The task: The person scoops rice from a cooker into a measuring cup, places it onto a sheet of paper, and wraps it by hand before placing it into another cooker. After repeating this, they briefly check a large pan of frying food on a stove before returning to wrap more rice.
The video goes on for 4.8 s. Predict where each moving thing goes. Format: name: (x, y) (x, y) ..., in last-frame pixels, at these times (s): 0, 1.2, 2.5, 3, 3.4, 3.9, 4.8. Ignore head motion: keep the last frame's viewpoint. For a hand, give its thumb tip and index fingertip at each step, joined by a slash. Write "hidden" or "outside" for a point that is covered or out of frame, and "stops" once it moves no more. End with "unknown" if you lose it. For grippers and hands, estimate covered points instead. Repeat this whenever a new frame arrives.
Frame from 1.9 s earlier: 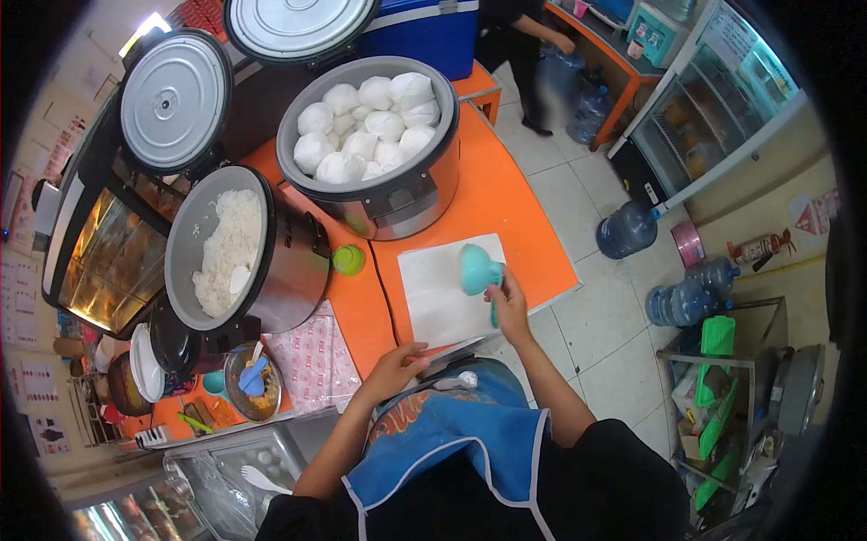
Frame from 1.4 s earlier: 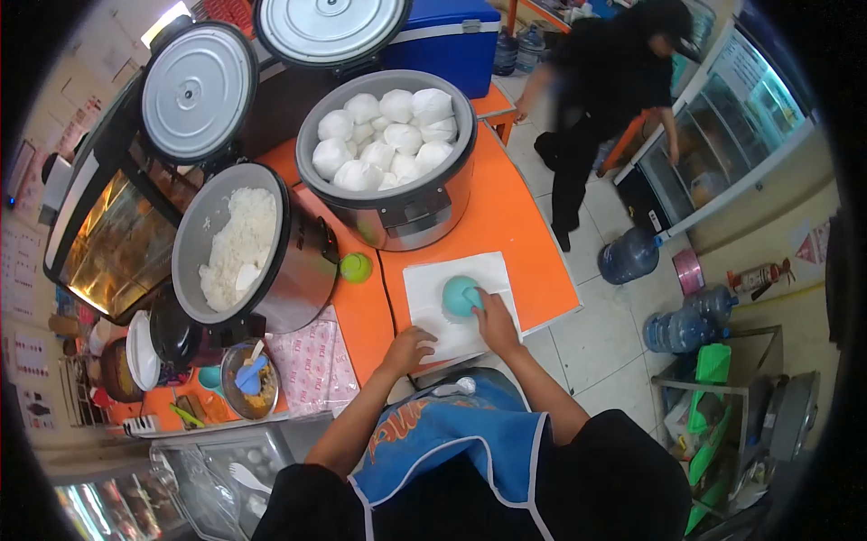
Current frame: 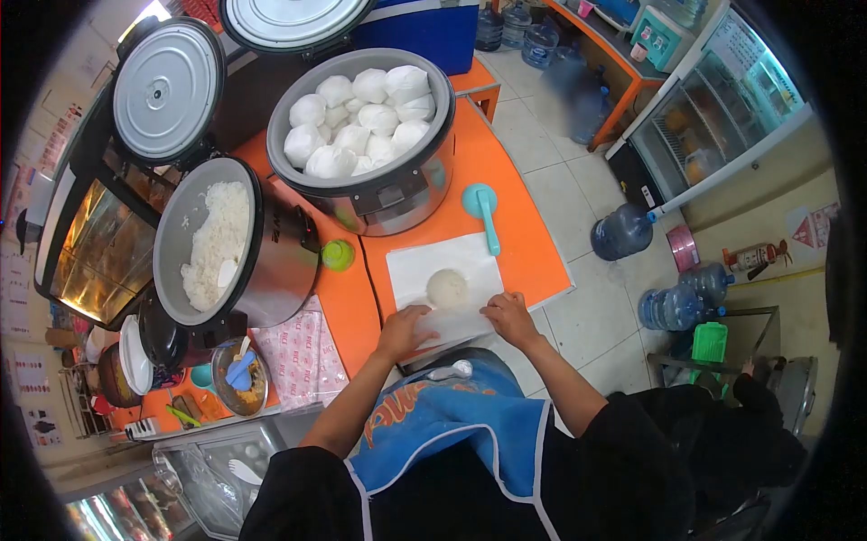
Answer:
white wrapping paper sheet: (446, 291) (453, 302) (449, 293) (477, 300) (476, 315) (471, 313) (461, 298)
left hand: (431, 317)/(429, 313) (418, 281)/(415, 272) (438, 292)/(440, 281) (449, 298)/(451, 295) (449, 304)/(450, 295) (445, 305)/(443, 300) (427, 297)/(423, 290)
right hand: (490, 313)/(485, 312) (482, 290)/(482, 278) (479, 301)/(470, 293) (463, 324)/(456, 307) (471, 311)/(467, 294) (481, 298)/(472, 293) (468, 328)/(477, 317)

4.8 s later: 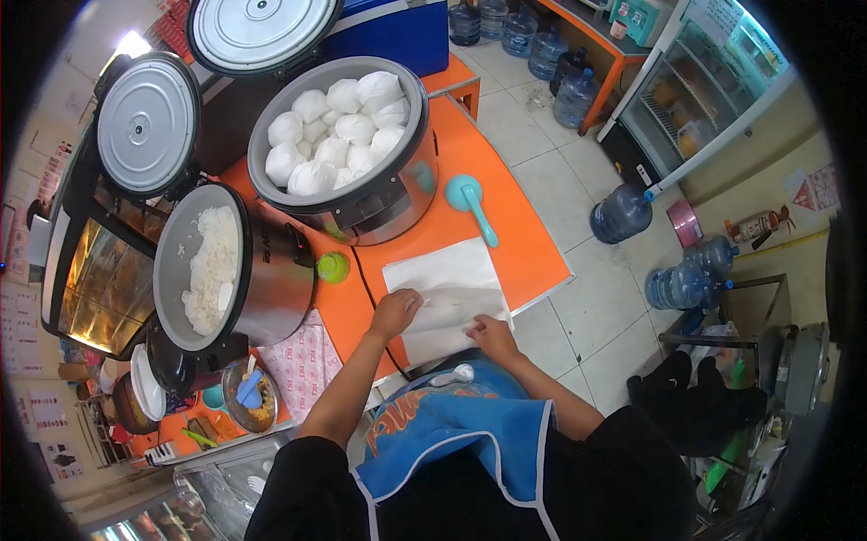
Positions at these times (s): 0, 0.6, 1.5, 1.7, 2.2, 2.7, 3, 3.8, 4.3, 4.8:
white wrapping paper sheet: (447, 303) (446, 306) (440, 305) (440, 306) (440, 317) stops
portion of cooked rice: (446, 300) (430, 310) (435, 309) (435, 309) (435, 309) (435, 309) hidden hidden hidden hidden
left hand: (423, 301)/(419, 295) (404, 320)/(402, 321) (400, 286)/(379, 272) (400, 286)/(390, 271) (390, 299)/(397, 291) (407, 325)/(409, 308) (449, 333)/(449, 297) (441, 330)/(446, 302) (416, 343)/(414, 309) (433, 326)/(431, 304)
right hand: (468, 329)/(476, 317) (439, 329)/(446, 292) (461, 273)/(477, 249) (457, 269)/(462, 240) (479, 279)/(469, 279) (482, 305)/(469, 301) (480, 313)/(470, 304) (458, 311)/(458, 304) stops

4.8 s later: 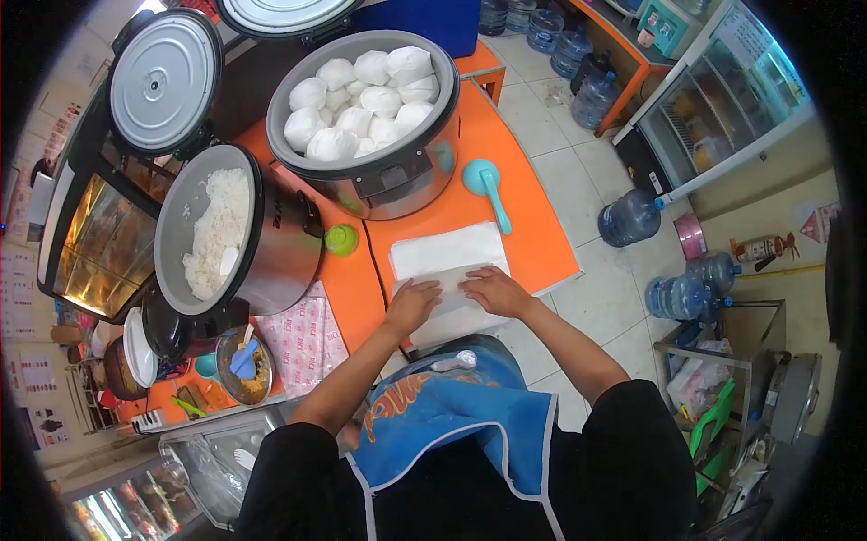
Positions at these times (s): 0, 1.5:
left hand: (441, 307)/(441, 285) (413, 308)/(405, 295)
right hand: (469, 294)/(465, 286) (490, 284)/(490, 279)

